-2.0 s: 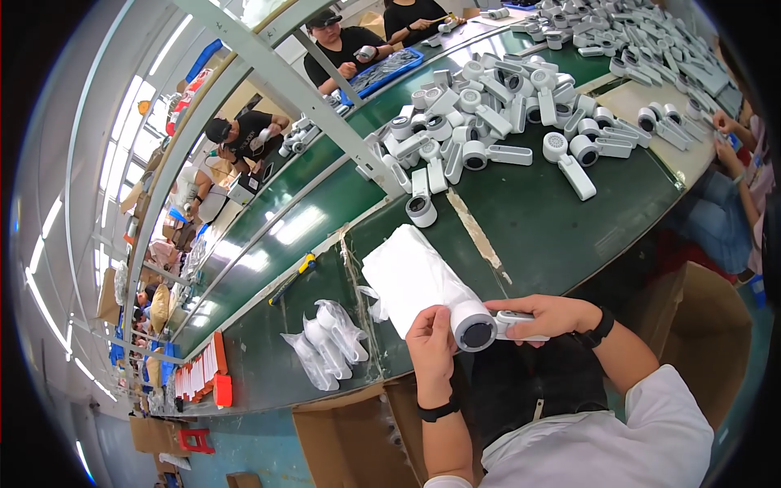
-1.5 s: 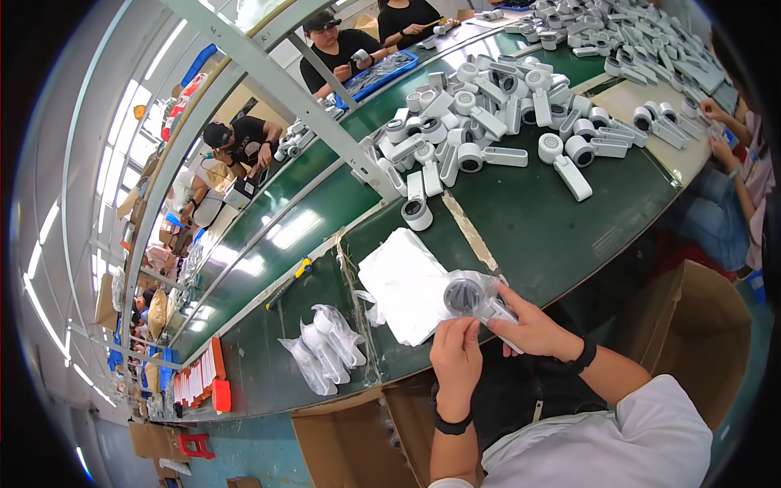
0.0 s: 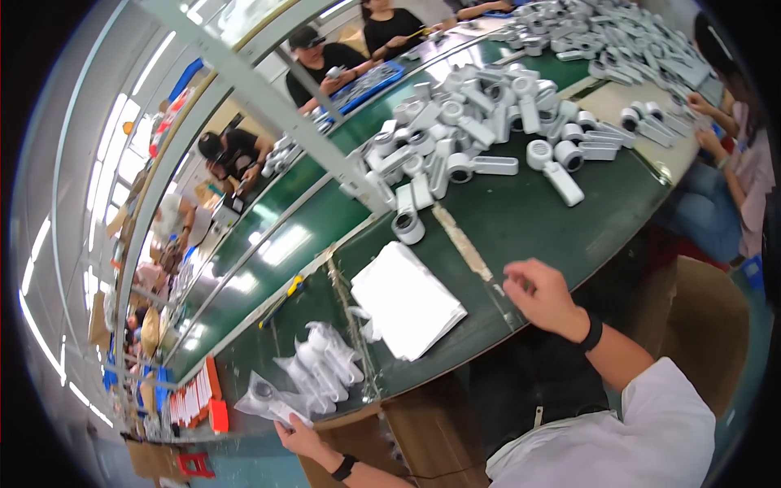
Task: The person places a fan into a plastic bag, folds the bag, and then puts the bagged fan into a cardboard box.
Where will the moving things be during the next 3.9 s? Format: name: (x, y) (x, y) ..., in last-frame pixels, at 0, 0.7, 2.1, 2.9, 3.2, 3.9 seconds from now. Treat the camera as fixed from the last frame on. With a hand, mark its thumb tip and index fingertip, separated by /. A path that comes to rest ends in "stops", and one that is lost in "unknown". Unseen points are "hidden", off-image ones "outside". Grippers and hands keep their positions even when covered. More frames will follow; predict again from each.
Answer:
white handheld fan: (276, 404) (297, 386) stops
clear plastic bag: (271, 401) (295, 385) stops
white handheld fan: (554, 172) (533, 181) (486, 307) (477, 370) (470, 353) (463, 317)
clear plastic bag: hidden hidden (427, 328) (445, 325) (440, 330) (465, 317)
left hand: (291, 414)/(278, 414) (395, 344)/(384, 336) (406, 317)/(402, 313) (427, 337)/(427, 332) (420, 347)/(421, 344) (488, 365)/(489, 360)
right hand: (510, 285)/(511, 272) (556, 201)/(547, 188) (496, 347)/(489, 328) (504, 375)/(475, 329) (494, 363)/(465, 331) (481, 332)/(478, 286)

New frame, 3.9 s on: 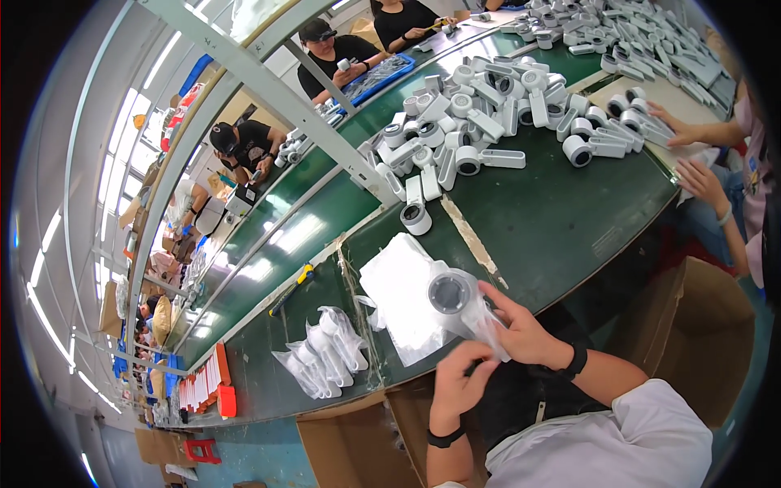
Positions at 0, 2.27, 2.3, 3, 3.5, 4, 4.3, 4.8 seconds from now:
white handheld fan: (465, 310) (293, 378) stops
clear plastic bag: (465, 310) (290, 377) stops
white handheld fan: (593, 150) (577, 198) (576, 197) (505, 297) (490, 280) (473, 258) (477, 245) (479, 298)
clear plastic bag: hidden (435, 324) (436, 326) (432, 317) (447, 319) (378, 331) (328, 356) (409, 348)
clear plastic bag: hidden hidden hidden hidden hidden (455, 309) (459, 294) (474, 295)
left hand: (489, 358)/(490, 353) (440, 356)/(425, 335) (443, 355)/(429, 333) (449, 323)/(445, 327) (437, 329)/(428, 324) (346, 342)/(349, 332) (292, 391)/(290, 376) (390, 335)/(388, 333)
right hand: (482, 326)/(481, 280) (585, 222)/(593, 200) (586, 225)/(594, 203) (492, 332)/(492, 303) (476, 308)/(479, 291) (470, 283)/(477, 266) (474, 273)/(480, 257) (489, 316)/(478, 295)

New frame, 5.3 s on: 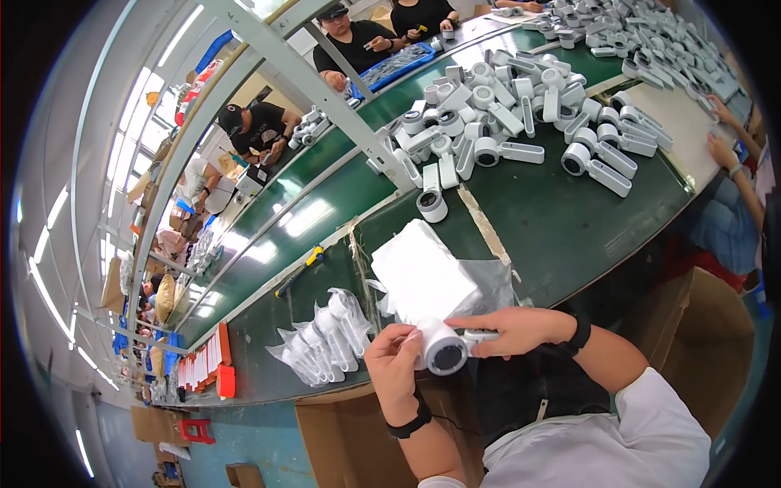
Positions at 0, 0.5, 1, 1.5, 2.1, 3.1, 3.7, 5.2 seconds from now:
white handheld fan: (458, 345) (460, 357) (449, 334) (454, 326) (450, 316) (401, 345) (278, 390) (286, 356)
clear plastic bag: (416, 338) (428, 331) (416, 324) (388, 309) (412, 310) (409, 340) (275, 388) (285, 355)
left hand: (414, 332)/(412, 328) (416, 327)/(414, 325) (413, 330)/(410, 328) (446, 328)/(442, 324) (457, 346)/(457, 342) (412, 355)/(409, 332) (288, 398)/(277, 402) (327, 349)/(303, 351)
right hand: (477, 354)/(450, 318) (475, 354)/(448, 308) (459, 343)/(442, 313) (454, 334)/(449, 305) (460, 331)/(451, 300) (467, 333)/(463, 326) (510, 285)/(510, 283) (509, 288)/(512, 288)

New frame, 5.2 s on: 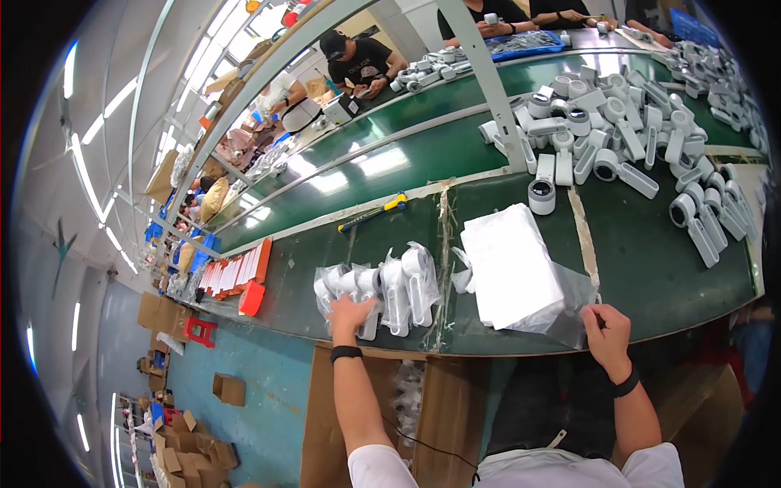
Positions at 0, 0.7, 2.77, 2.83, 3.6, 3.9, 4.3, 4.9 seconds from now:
white handheld fan: (367, 296) (348, 292) (414, 393) (419, 391) hidden hidden hidden hidden
clear plastic bag: (367, 296) (348, 292) (414, 393) (419, 391) hidden hidden hidden hidden
white handheld fan: (348, 290) (333, 291) (402, 393) (406, 391) hidden hidden hidden hidden
clear plastic bag: (348, 290) (333, 291) (402, 392) (406, 390) hidden hidden hidden hidden
white handheld fan: (330, 293) (325, 293) (397, 404) (402, 402) hidden hidden hidden hidden
clear plastic bag: (328, 292) (325, 293) (397, 404) (402, 402) hidden hidden hidden hidden
clear plastic bag: (567, 307) (570, 305) (601, 311) (604, 311) (590, 308) (572, 304) (567, 305) (564, 304)
bagged white fan: (371, 307) (367, 298) (422, 392) (426, 389) hidden hidden hidden hidden
left hand: (376, 300)/(348, 293) (373, 299)/(350, 296) (429, 404)/(415, 408) (433, 400)/(420, 406) (393, 387)/(388, 386) (356, 365)/(351, 358) (412, 300)/(390, 288) (412, 300)/(381, 287)
right hand: (588, 310)/(590, 310) (590, 310)/(591, 311) (625, 309)/(625, 321) (627, 310)/(627, 326) (612, 312)/(613, 317) (593, 312)/(595, 314) (585, 312)/(588, 314) (575, 309)/(578, 313)

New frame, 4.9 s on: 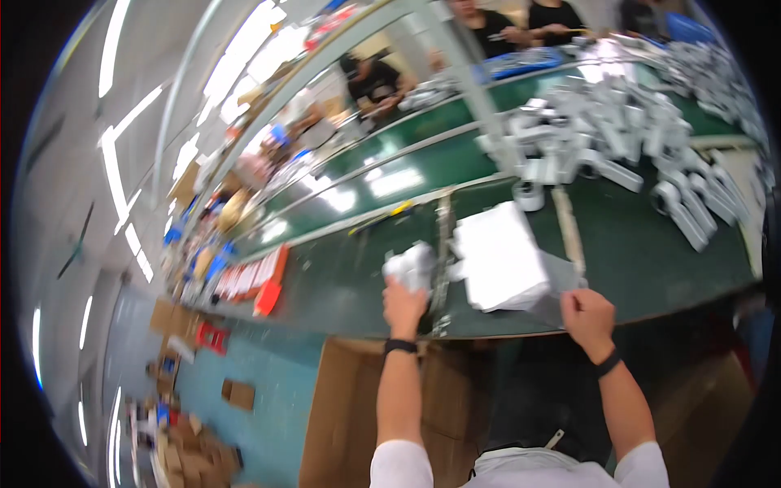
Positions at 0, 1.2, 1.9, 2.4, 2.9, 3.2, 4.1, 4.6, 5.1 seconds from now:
white handheld fan: (680, 213) (680, 213) (680, 213) (680, 213) (680, 213) (680, 213) (685, 216) (634, 245) (609, 284)
clear plastic bag: (559, 289) (587, 280) (591, 287) (595, 293) (586, 293) (568, 296) (552, 297) (555, 293) (544, 299)
pair of bagged white fans: (409, 271) (426, 265) (370, 410) (431, 410) hidden hidden hidden hidden hidden
left hand: (421, 289)/(394, 277) (433, 290)/(418, 287) (381, 414)/(379, 419) (442, 414)/(432, 419) (423, 383)/(420, 382) (368, 351)/(370, 347) (451, 281)/(454, 283) (547, 326)/(562, 310) (547, 317)/(546, 310)
right hand: (569, 294)/(573, 299) (600, 288)/(603, 284) (599, 296)/(602, 294) (601, 296)/(603, 298) (589, 295)/(591, 298) (577, 300)/(580, 301) (691, 243)/(704, 225) (638, 270)/(632, 257) (585, 314)/(596, 291)

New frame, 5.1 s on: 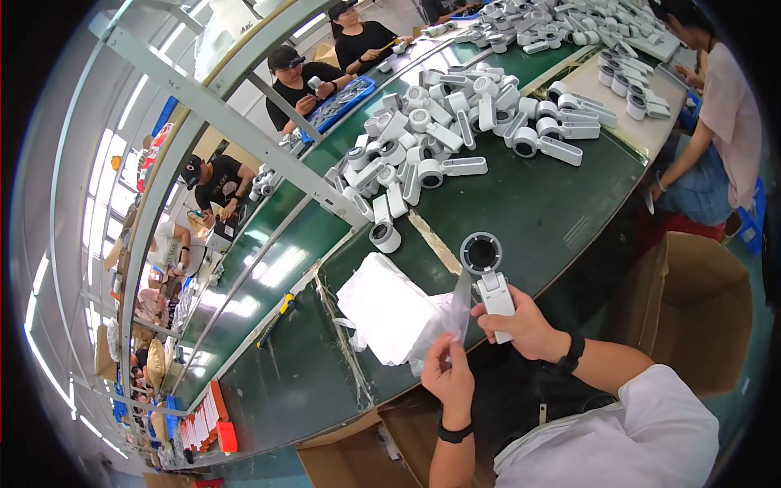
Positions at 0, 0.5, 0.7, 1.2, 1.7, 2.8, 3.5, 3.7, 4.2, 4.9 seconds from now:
white handheld fan: (489, 281) (470, 293) (470, 297) (489, 279) (491, 280) (516, 360) (475, 312) (474, 310) (454, 331) (425, 342)
clear plastic bag: (447, 321) (449, 335) (444, 334) (443, 337) (442, 338) (460, 331) (452, 302) (471, 309) (456, 327) (444, 332)
left hand: (453, 342)/(448, 337) (442, 344)/(453, 335) (458, 343)/(456, 335) (416, 350)/(422, 331) (417, 346)/(418, 331) (430, 328)/(432, 328) (496, 340)/(492, 335) (506, 362)/(503, 355) (466, 348)/(463, 327) (438, 355)/(432, 334)
right hand: (482, 322)/(481, 294) (469, 338)/(470, 313) (468, 340)/(470, 314) (477, 327)/(484, 304) (480, 327)/(485, 305) (545, 366)/(514, 317) (491, 329)/(482, 292) (490, 322)/(487, 286) (481, 340)/(476, 312) (504, 324)/(502, 310)

